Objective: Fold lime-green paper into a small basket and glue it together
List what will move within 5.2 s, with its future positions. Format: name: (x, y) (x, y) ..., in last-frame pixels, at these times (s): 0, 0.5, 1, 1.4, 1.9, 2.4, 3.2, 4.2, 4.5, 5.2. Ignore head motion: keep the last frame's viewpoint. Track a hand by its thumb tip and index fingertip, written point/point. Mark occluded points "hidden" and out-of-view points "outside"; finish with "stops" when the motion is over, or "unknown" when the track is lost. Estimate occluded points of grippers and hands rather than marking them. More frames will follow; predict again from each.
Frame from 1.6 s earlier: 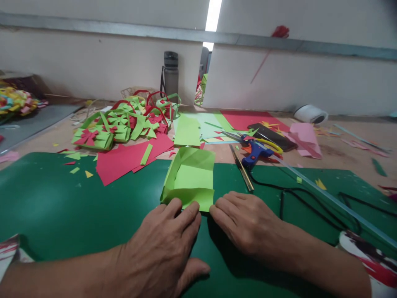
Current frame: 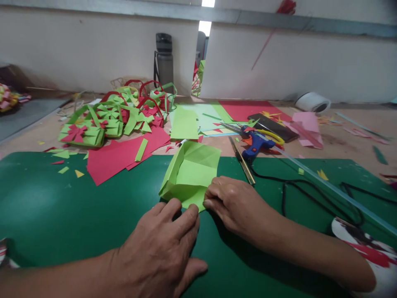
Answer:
left hand: (204, 262)/(196, 231) (204, 264)/(196, 230) (213, 271)/(203, 218) (209, 266)/(201, 223) (210, 270)/(204, 222) (207, 266)/(204, 229) (209, 257)/(204, 213) (209, 281)/(203, 214) (210, 281)/(203, 215) (212, 273)/(206, 214)
right hand: (209, 199)/(214, 208) (209, 200)/(213, 207) (209, 199)/(212, 203) (214, 195)/(217, 204) (205, 204)/(214, 203) (215, 199)/(216, 202) (205, 201)/(216, 199) (209, 192)/(216, 196) (204, 206)/(216, 199) (215, 187)/(215, 194)

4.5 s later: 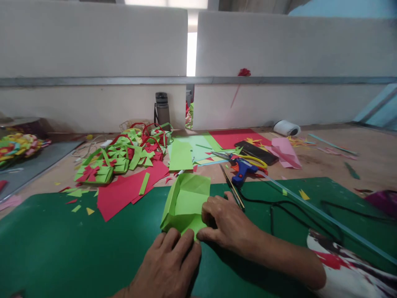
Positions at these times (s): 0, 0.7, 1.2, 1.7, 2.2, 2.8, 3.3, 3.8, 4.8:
creased lime-green paper: (186, 205) (187, 205) (187, 205) (172, 209) (171, 211) (178, 199) (179, 209) (186, 209) (182, 207)
left hand: outside/(200, 245) outside/(203, 243) (210, 294)/(198, 255) (190, 257)/(185, 261) (192, 280)/(192, 287) (153, 224)/(164, 219) (192, 272)/(185, 257) (187, 264)/(182, 263) (178, 269)/(182, 254)
right hand: (201, 235)/(210, 227) (209, 214)/(209, 221) (213, 174)/(207, 163) (203, 181)/(196, 171) (190, 179)/(187, 169) (204, 207)/(197, 213) (208, 252)/(186, 225) (202, 225)/(210, 237) (191, 221)/(191, 217)

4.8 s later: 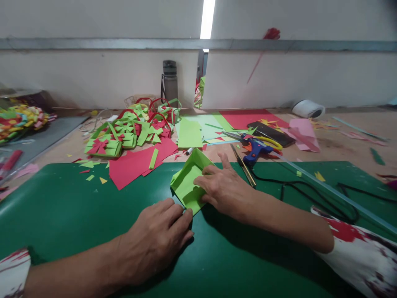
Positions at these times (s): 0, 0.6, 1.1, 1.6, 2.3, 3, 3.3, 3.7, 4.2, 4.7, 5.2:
left hand: (192, 233)/(195, 221) (193, 233)/(193, 221) (190, 225)/(189, 224) (187, 217)/(189, 222) (188, 210)/(187, 219) (188, 215)/(185, 223) (188, 215)/(185, 222) (192, 221)/(194, 213) (200, 235)/(192, 216) (200, 235)/(195, 218) (197, 232)/(193, 220)
right hand: (202, 195)/(202, 191) (221, 199)/(215, 199) (204, 217)/(204, 218) (199, 215)/(203, 220) (201, 204)/(204, 213) (203, 202)/(209, 212) (203, 204)/(208, 213) (202, 205)/(206, 212) (207, 202)/(209, 208) (215, 219)/(197, 209) (218, 215)/(204, 212)

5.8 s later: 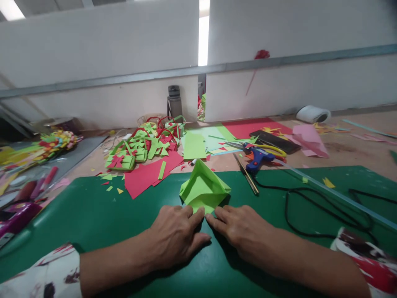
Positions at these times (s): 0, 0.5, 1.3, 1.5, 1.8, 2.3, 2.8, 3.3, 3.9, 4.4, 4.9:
creased lime-green paper: (203, 188) (193, 192) (191, 193) (190, 193) (191, 193) (191, 193) (191, 193) (191, 194) (190, 194) (204, 183) (213, 176)
left hand: (208, 239)/(203, 216) (207, 247)/(198, 226) (203, 246)/(197, 234) (202, 248)/(198, 233) (201, 247)/(197, 234) (200, 244)/(196, 235) (200, 243)/(196, 235) (199, 242)/(194, 235) (200, 239)/(189, 244) (197, 200)/(199, 171) (207, 179)/(212, 182)
right hand: (228, 231)/(210, 226) (224, 227)/(206, 224) (221, 226)/(200, 222) (220, 225)/(199, 220) (222, 226)/(201, 220) (226, 230)/(204, 223) (222, 231)/(201, 225) (232, 227)/(207, 220) (204, 210)/(192, 206) (210, 183)/(208, 190) (214, 167)/(212, 173)

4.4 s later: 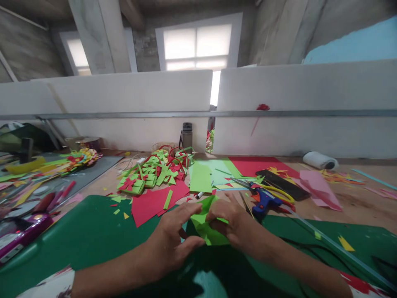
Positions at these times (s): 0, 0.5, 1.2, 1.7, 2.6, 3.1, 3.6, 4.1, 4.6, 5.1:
creased lime-green paper: (207, 221) (216, 216) (218, 212) (220, 211) (211, 215) (211, 218) (214, 221) (214, 205) (208, 207) (217, 211)
left hand: (200, 239)/(203, 209) (211, 218)/(215, 222) (205, 219)/(206, 222) (212, 220)/(207, 226) (214, 214)/(201, 225) (219, 213)/(214, 215) (220, 213)/(222, 218) (218, 206)/(223, 215) (218, 208)/(218, 215) (210, 214)/(209, 204)
right hand: (213, 223)/(211, 230) (217, 206)/(216, 212) (219, 199)/(221, 205) (221, 196)/(221, 201) (216, 198)/(214, 196) (231, 214)/(225, 206) (228, 220)/(224, 212) (224, 217)/(223, 207) (231, 209)/(228, 215) (240, 207)/(231, 210)

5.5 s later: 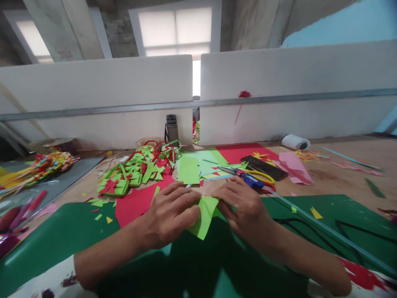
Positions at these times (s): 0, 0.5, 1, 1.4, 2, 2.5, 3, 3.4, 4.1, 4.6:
creased lime-green paper: (203, 213) (204, 215) (204, 215) (204, 213) (204, 213) (204, 216) (204, 210) (205, 217) (205, 218) (209, 220)
left hand: (191, 213)/(201, 214) (196, 218)/(211, 213) (198, 217)/(210, 212) (197, 216)/(206, 215) (197, 218)/(206, 212) (199, 221)/(208, 213) (190, 213)/(198, 210) (197, 220)/(204, 219) (207, 231)/(215, 208) (209, 216)/(221, 205)
right hand: (217, 197)/(210, 201) (218, 199)/(211, 203) (215, 204)/(209, 207) (216, 201)/(209, 204) (216, 204)/(206, 206) (212, 212)/(202, 212) (217, 208)/(220, 218) (206, 209)/(211, 222) (209, 211)/(217, 225) (212, 211)/(217, 222)

